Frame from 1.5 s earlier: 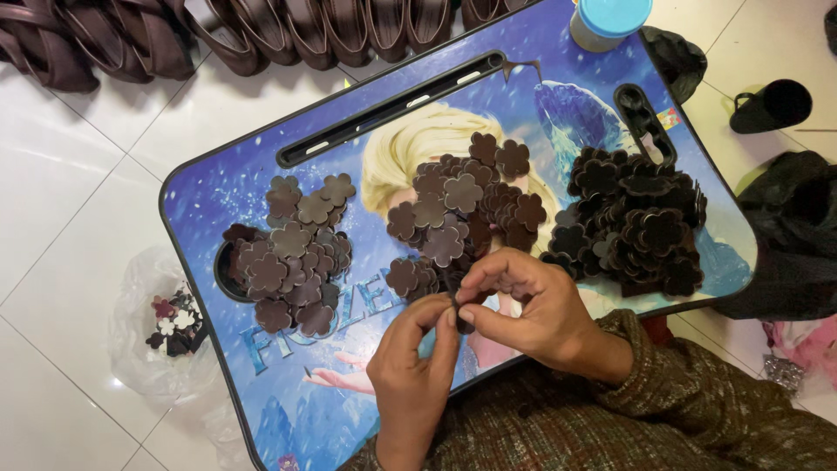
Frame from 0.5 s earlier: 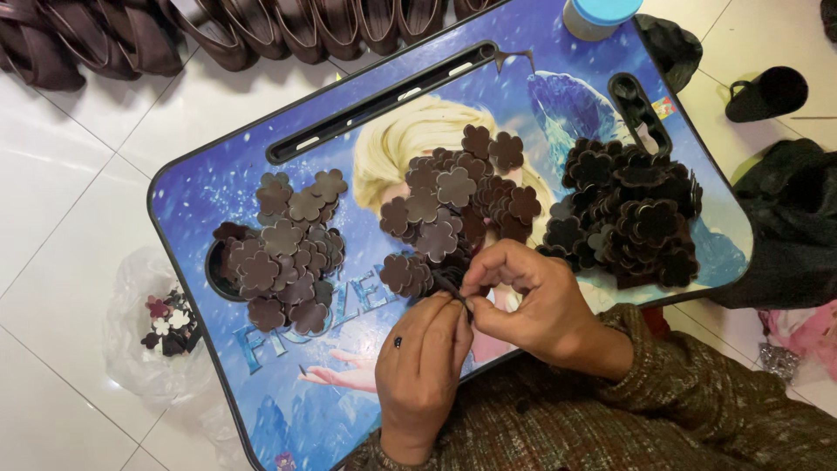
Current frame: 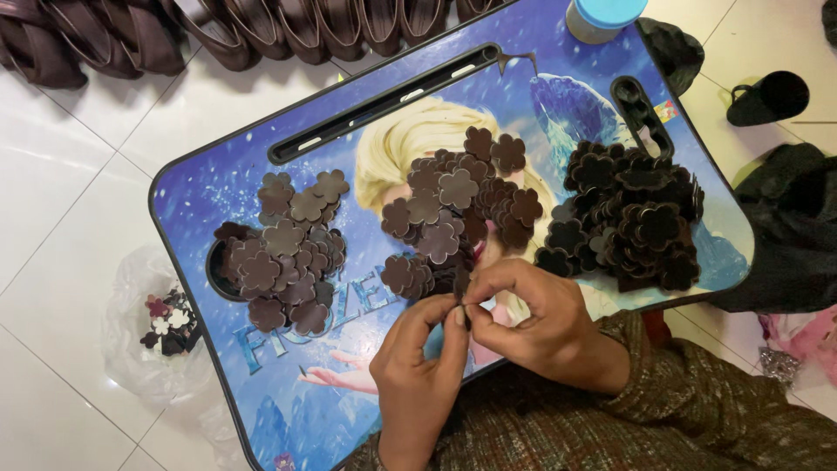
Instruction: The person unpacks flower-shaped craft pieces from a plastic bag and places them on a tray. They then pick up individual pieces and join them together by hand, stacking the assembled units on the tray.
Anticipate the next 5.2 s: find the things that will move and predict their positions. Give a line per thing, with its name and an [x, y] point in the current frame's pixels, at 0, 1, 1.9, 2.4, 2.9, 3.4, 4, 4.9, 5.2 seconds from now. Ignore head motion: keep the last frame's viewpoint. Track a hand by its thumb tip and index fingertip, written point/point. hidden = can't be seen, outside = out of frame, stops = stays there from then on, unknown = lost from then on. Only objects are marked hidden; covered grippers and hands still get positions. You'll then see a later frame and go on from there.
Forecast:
brown flower-shaped piece: [460, 288] [450, 291] [444, 297] [311, 321] [344, 354] stops
left hand: [458, 315]/[448, 304] [460, 315]/[444, 299] [423, 303]/[428, 290] [325, 357]/[311, 344] [397, 359]/[371, 341] [465, 330]/[459, 315] [440, 327]/[431, 313] [450, 328]/[447, 317] [454, 332]/[449, 317]
right hand: [474, 314]/[481, 291] [474, 300]/[464, 292] [479, 301]/[471, 300] [483, 269]/[474, 254] [475, 321]/[480, 304] [483, 331]/[474, 316] [480, 326]/[477, 296] [471, 334]/[468, 309] [474, 326]/[473, 309]

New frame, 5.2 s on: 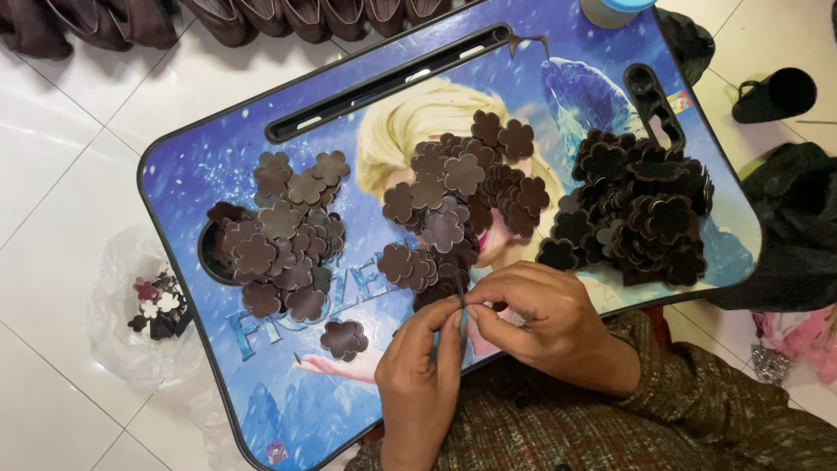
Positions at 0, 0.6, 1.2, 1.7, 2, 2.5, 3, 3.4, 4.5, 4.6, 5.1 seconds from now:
brown flower-shaped piece: [462, 298] [471, 297] [472, 297] [466, 304] [465, 292] [371, 293] [449, 311] [347, 340] [359, 344] stops
brown flower-shaped piece: hidden hidden hidden hidden hidden [433, 302] [433, 302] [433, 302] [448, 298] [445, 292] [451, 298]
left hand: [454, 320]/[450, 304] [469, 317]/[461, 306] [465, 322]/[457, 314] [459, 316]/[455, 312] [466, 319]/[457, 301] [365, 311]/[369, 305] [435, 320]/[434, 312] [341, 352]/[330, 338] [445, 320]/[434, 304] [444, 320]/[434, 302] [450, 329]/[445, 307]
right hand: [475, 314]/[476, 297] [479, 312]/[486, 298] [486, 318]/[488, 310] [481, 309]/[477, 298] [481, 316]/[476, 301] [536, 249]/[527, 247] [477, 302]/[468, 301] [469, 299]/[467, 277] [465, 315]/[460, 294] [471, 318]/[465, 298] [470, 324]/[467, 308]

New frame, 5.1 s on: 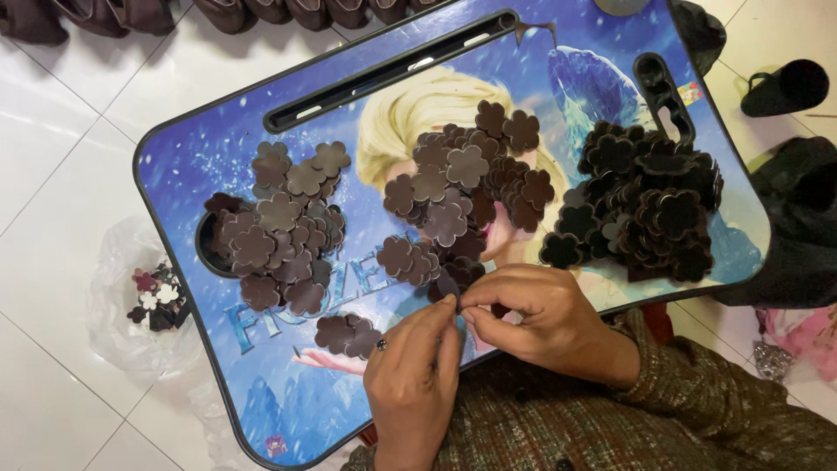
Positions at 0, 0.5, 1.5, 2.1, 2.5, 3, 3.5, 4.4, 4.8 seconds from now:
brown flower-shaped piece: [452, 293] [463, 291] [473, 296] [471, 295] [466, 292] [477, 301] [463, 296] [481, 325] [377, 308]
left hand: [452, 324]/[447, 302] [462, 321]/[456, 302] [472, 322]/[460, 312] [471, 321]/[459, 310] [475, 325]/[468, 309] [480, 332]/[466, 315] [463, 323]/[455, 320] [488, 353]/[469, 336] [377, 319]/[372, 317]
right hand: [472, 319]/[469, 303] [479, 312]/[478, 300] [480, 317]/[485, 306] [480, 319]/[483, 305] [487, 314]/[488, 306] [491, 319]/[494, 313] [483, 340]/[480, 312] [505, 337]/[502, 332] [542, 318]/[544, 316]

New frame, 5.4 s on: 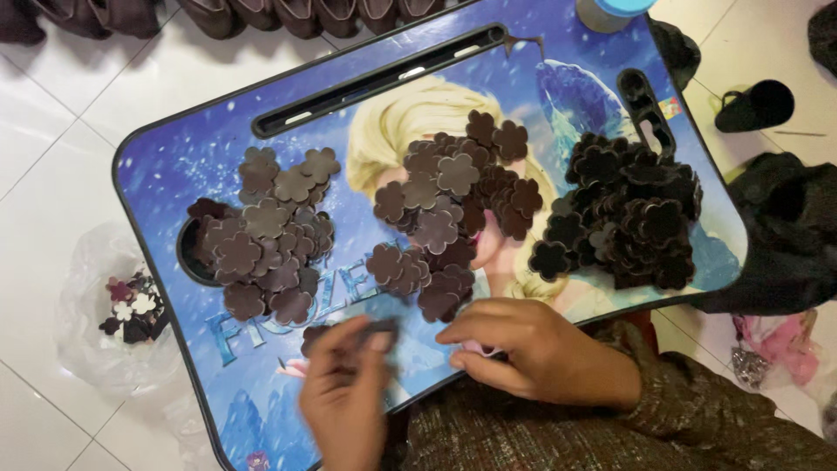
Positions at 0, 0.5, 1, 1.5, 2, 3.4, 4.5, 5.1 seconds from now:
brown flower-shaped piece: [379, 332] [304, 348] [296, 354] stops
brown flower-shaped piece: [438, 302] [438, 302] [431, 300] [445, 300] [447, 301] [437, 301] [354, 311] [385, 336]
left hand: [380, 344]/[366, 325] [351, 366]/[303, 346] [430, 321]/[405, 300] [446, 329]/[438, 313] [449, 332]/[441, 321] [457, 328]/[445, 322] [341, 329]/[334, 326] [385, 351]/[360, 329]
right hand: [463, 366]/[453, 346] [482, 310]/[474, 287] [451, 314]/[449, 295] [462, 326]/[461, 306] [467, 326]/[467, 308] [465, 320]/[466, 303] [497, 314]/[495, 316] [464, 321]/[452, 300]

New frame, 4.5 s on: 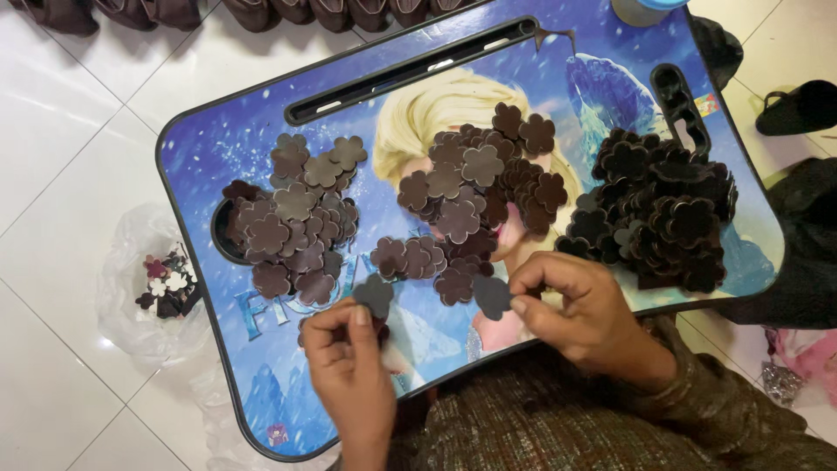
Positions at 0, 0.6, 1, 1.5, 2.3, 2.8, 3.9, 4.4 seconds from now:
brown flower-shaped piece: [374, 297] [403, 324] [340, 332] stops
brown flower-shaped piece: [455, 285] [455, 285] [452, 289] [467, 295] [459, 287] [471, 289] [441, 295] [450, 317]
left hand: [361, 314]/[354, 311] [402, 339]/[379, 316] [366, 353]/[336, 331] [466, 319]/[456, 303] [466, 320]/[460, 311] [469, 316]/[464, 308] [415, 310]/[418, 305] [431, 329]/[423, 317]
right hand: [515, 308]/[514, 309] [482, 313]/[471, 291] [462, 303]/[459, 267] [480, 316]/[486, 300] [482, 314]/[483, 302] [481, 309]/[483, 301] [518, 265]/[512, 259] [474, 319]/[472, 313]

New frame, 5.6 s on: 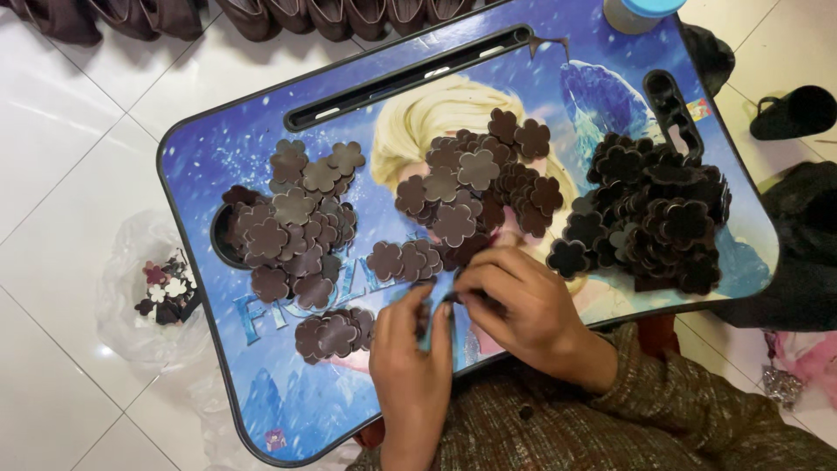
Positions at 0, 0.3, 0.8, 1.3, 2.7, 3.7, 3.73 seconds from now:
left hand: [445, 310]/[428, 295] [459, 326]/[447, 312] [458, 327]/[451, 309] [459, 331]/[454, 315] [472, 325]/[462, 322] [465, 324]/[454, 321] [463, 325]/[454, 322]
right hand: [466, 300]/[463, 280] [474, 323]/[475, 302] [479, 322]/[477, 302] [482, 325]/[480, 305] [479, 319]/[481, 292] [479, 321]/[475, 279] [479, 320]/[476, 277]

